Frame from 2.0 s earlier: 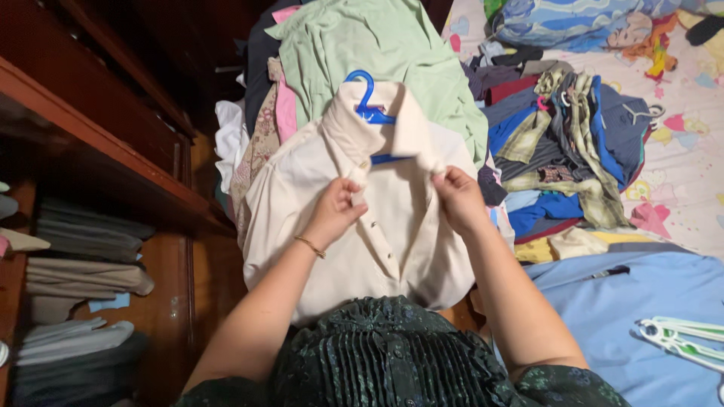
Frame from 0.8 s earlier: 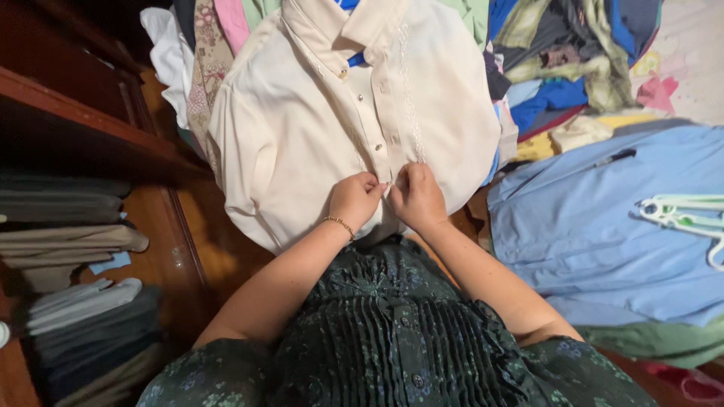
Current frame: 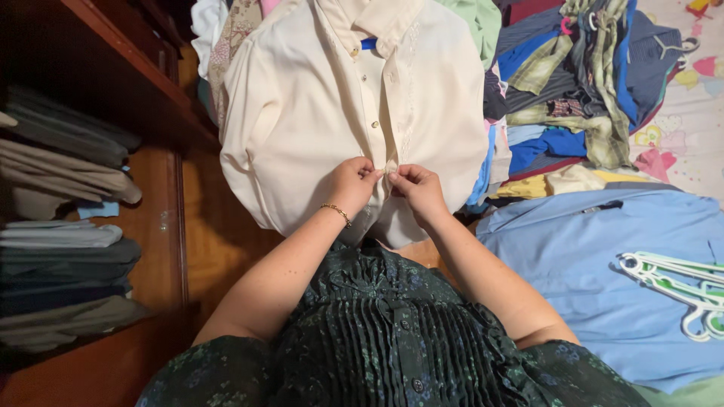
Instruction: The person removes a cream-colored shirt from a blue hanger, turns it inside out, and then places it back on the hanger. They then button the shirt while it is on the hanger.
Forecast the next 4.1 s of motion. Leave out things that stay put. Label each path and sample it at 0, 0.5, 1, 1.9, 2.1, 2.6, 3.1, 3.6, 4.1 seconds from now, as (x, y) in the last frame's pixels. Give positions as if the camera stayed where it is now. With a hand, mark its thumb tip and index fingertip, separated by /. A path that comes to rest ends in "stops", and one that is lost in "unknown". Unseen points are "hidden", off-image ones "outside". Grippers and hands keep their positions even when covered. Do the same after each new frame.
left hand: (380, 172)/(373, 175) (376, 172)/(369, 174) (380, 171)/(376, 174) (376, 170)/(371, 172) (375, 171)/(371, 172) (376, 159)/(374, 157) (373, 137)/(367, 141) stops
right hand: (392, 174)/(393, 175) (390, 175)/(387, 173) (385, 175)/(390, 174) (389, 169)/(386, 169) (387, 171)/(388, 172) (389, 147)/(394, 137) (378, 148)/(392, 130) (389, 135)/(393, 135) (391, 135)/(391, 134)

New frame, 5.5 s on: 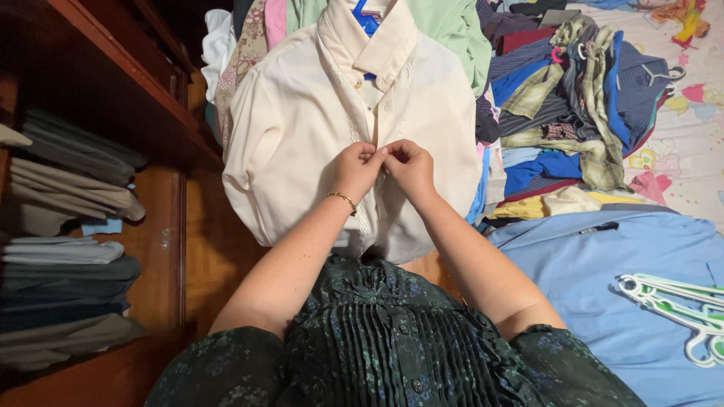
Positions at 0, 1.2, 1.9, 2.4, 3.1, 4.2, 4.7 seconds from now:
left hand: (384, 151)/(377, 150) (371, 150)/(369, 148) (371, 109)/(357, 108) (372, 95)/(375, 82) (381, 109)/(375, 112) (382, 114)/(371, 121) (376, 109)/(377, 118)
right hand: (384, 152)/(384, 153) (384, 152)/(382, 152) (376, 127)/(396, 117) (400, 108)/(400, 112) (394, 109)/(392, 115) (386, 115)/(386, 113) (387, 115)/(389, 113)

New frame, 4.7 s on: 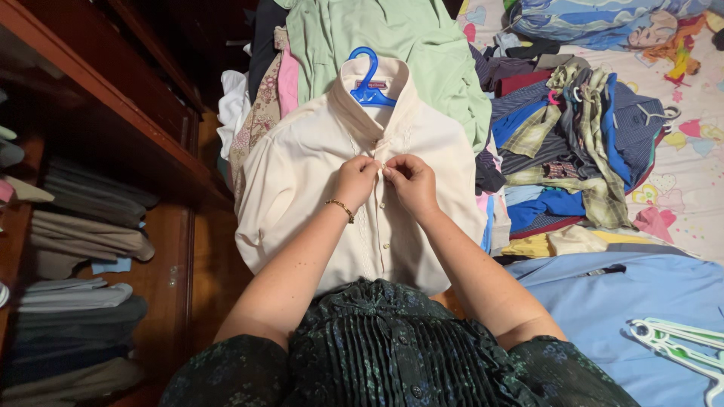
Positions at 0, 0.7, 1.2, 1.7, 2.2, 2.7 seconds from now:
cream button-up shirt: (364, 190) (363, 189) (361, 190) (367, 199) (374, 201) (373, 207)
blue plastic hanger: (369, 93) (369, 93) (369, 93) (369, 93) (398, 100) (380, 98)
left hand: (377, 164)/(378, 171) (379, 165)/(376, 166) (374, 165)/(371, 164) (326, 135)/(310, 107) (332, 133)/(325, 119) (319, 129)/(310, 112)
right hand: (387, 169)/(389, 168) (389, 168)/(388, 165) (384, 170)/(385, 164) (422, 139)/(435, 112) (406, 121)/(412, 101) (400, 116)/(406, 99)

